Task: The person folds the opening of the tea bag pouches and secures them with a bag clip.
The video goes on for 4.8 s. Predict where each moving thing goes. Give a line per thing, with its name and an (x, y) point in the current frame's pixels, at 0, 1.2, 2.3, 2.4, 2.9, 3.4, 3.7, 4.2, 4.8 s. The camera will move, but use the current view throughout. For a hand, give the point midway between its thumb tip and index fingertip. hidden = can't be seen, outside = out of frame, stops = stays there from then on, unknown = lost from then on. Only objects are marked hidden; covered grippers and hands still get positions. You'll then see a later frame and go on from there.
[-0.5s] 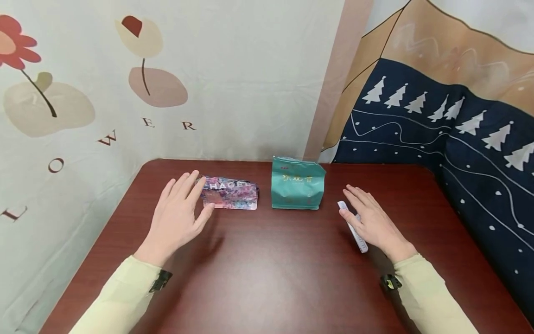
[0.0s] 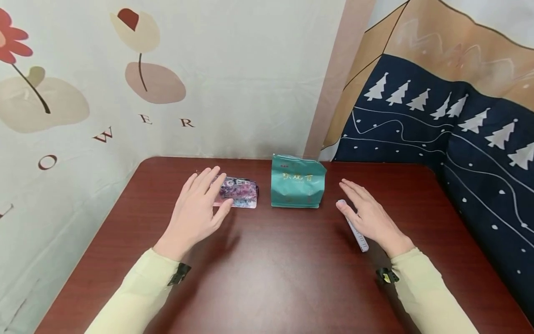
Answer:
left hand: (220, 187) (261, 178) (288, 166) (290, 165) (296, 163) stops
right hand: (332, 194) (325, 183) (319, 175) (318, 174) (314, 173) (311, 170) stops

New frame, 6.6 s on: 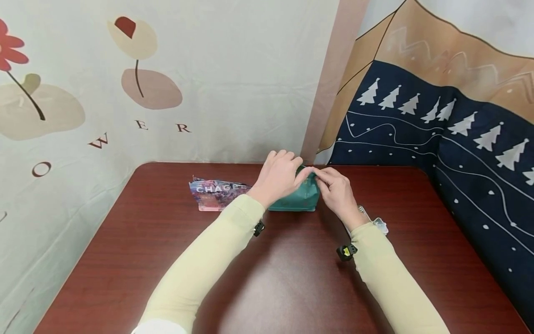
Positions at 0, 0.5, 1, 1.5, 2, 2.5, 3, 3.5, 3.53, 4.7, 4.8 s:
right hand: (306, 173) (306, 173) (307, 174) (306, 175) (305, 175) (305, 175) (305, 176) (304, 175) (304, 175) (328, 195) (329, 197)

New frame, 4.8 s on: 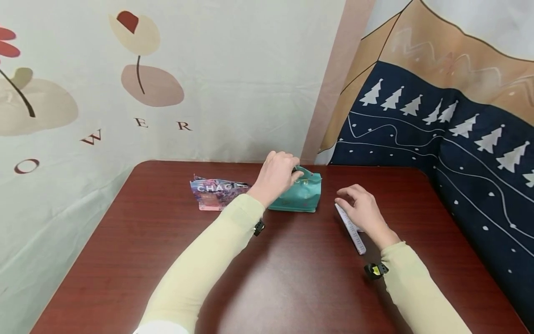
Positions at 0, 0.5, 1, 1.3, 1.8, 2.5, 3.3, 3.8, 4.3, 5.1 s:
lavender bag clip: (351, 229) (351, 229) (351, 229) (351, 229) (352, 226) (353, 228) (353, 220) (352, 211) (351, 205) (348, 195)
right hand: (331, 197) (342, 208) (348, 214) (350, 218) (349, 220) (352, 228) (348, 215) (348, 211) (348, 207) (346, 198)

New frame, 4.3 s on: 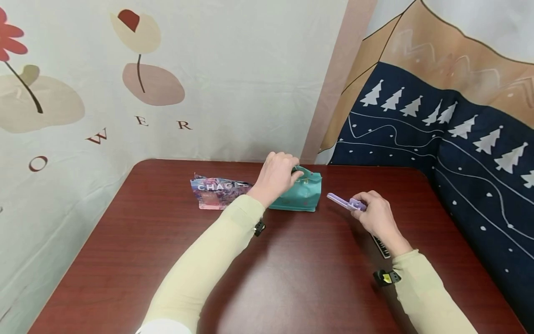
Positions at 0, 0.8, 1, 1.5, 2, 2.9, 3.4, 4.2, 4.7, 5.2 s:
lavender bag clip: (350, 205) (348, 195) (348, 195) (345, 191) (343, 189) (339, 185) (338, 185) (333, 183) (330, 183) (326, 182)
right hand: (347, 207) (346, 198) (346, 197) (344, 193) (342, 191) (338, 187) (335, 186) (330, 185) (327, 184) (324, 183)

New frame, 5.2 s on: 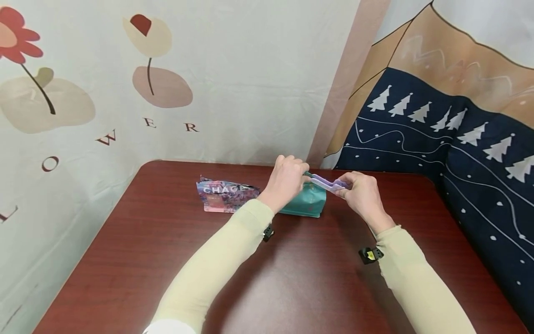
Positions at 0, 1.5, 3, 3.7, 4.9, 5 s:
lavender bag clip: (332, 186) (328, 184) (324, 182) (321, 180) stops
left hand: (301, 178) (298, 175) (288, 172) stops
right hand: (330, 187) (325, 185) (322, 182) (319, 181) stops

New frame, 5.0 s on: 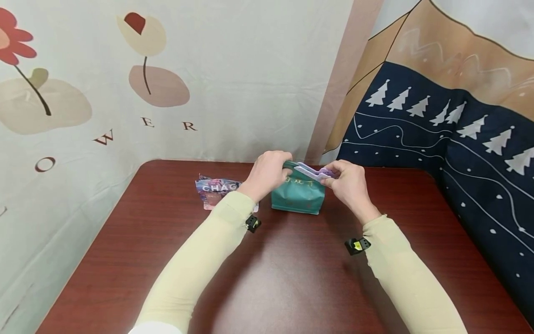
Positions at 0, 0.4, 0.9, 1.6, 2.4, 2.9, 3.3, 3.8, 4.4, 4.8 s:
lavender bag clip: (318, 175) (317, 174) (315, 173) (314, 172) (312, 170) stops

